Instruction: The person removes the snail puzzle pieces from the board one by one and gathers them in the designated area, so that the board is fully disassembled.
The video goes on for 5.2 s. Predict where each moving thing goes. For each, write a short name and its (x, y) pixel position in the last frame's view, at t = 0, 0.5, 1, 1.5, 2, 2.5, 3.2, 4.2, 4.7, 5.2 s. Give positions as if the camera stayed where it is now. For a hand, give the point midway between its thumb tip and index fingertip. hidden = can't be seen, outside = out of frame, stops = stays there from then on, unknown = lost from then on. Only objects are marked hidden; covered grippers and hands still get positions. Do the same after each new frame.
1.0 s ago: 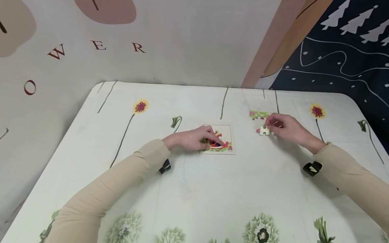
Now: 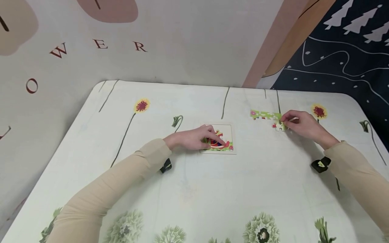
left hand: (212, 146) (212, 147) (212, 147) (206, 148) stops
right hand: (278, 122) (278, 122) (278, 120) (270, 121) (253, 126) (236, 131) (218, 134) (216, 132) (220, 132) (227, 130)

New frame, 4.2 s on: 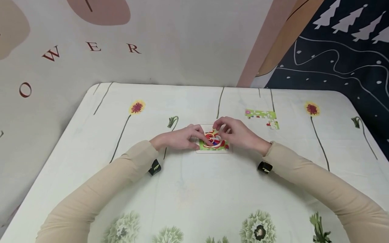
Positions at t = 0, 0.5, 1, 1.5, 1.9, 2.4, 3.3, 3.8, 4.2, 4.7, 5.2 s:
red and yellow snail shell puzzle piece: (215, 136) (217, 136) (222, 135) (232, 133) (242, 130) (253, 125) (263, 124) stops
right hand: (211, 132) (215, 132) (222, 130) (231, 127) (241, 123) (250, 118) (258, 118) (257, 117) (257, 117) (259, 113) (244, 117)

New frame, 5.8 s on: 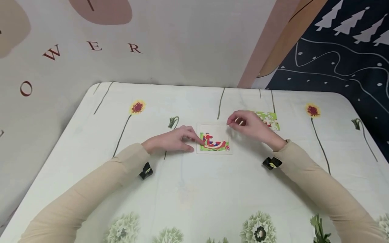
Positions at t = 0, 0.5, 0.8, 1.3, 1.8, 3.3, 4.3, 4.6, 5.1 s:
green puzzle edge piece with red snail head: (205, 136) (205, 136) (205, 136) (206, 136) (207, 136) (214, 134) (234, 125) (239, 122) (248, 121)
right hand: (224, 125) (210, 135) (206, 136) (205, 136) (205, 135) (212, 131) (232, 122) (237, 119) (245, 117)

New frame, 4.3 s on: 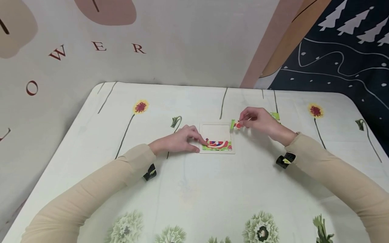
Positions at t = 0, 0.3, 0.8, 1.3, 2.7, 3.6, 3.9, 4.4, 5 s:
green puzzle edge piece with red snail head: (236, 125) (242, 122) (250, 121) (254, 122) hidden (254, 124) stops
left hand: (197, 149) (197, 149) (197, 149) (197, 149) (208, 146) stops
right hand: (235, 122) (240, 119) (248, 117) (251, 119) (241, 126) (225, 141) (225, 141) (225, 141) (231, 138)

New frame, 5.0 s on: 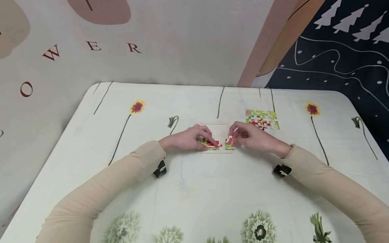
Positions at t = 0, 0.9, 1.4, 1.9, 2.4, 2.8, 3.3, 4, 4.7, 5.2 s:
puzzle corner piece with snail tail and mushroom: (230, 143) (251, 140) (263, 138) (273, 136) (277, 134) stops
left hand: (207, 148) (207, 148) (207, 148) (207, 148) (207, 148) (207, 147) (204, 141) (198, 143) stops
right hand: (229, 138) (247, 136) (260, 134) (270, 131) (273, 130) (273, 130) (265, 129) (233, 135) (214, 144) (214, 145)

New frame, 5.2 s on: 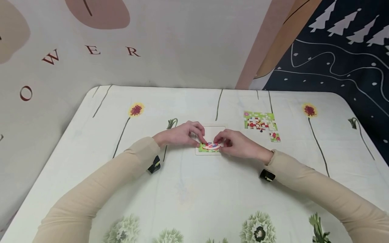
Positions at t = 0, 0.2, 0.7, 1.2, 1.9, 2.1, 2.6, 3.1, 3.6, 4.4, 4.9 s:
puzzle edge piece with striped snail body: (213, 147) (213, 147) (213, 149) (222, 147) (240, 140) (247, 137) (256, 134) (263, 136) stops
left hand: (197, 145) (197, 145) (197, 145) (197, 145) (197, 145) (197, 145) (197, 145) (197, 145) (197, 145) (192, 133) (193, 133)
right hand: (212, 147) (213, 147) (213, 146) (222, 143) (240, 137) (245, 134) (255, 130) (260, 133) (260, 133) (246, 130) (224, 139)

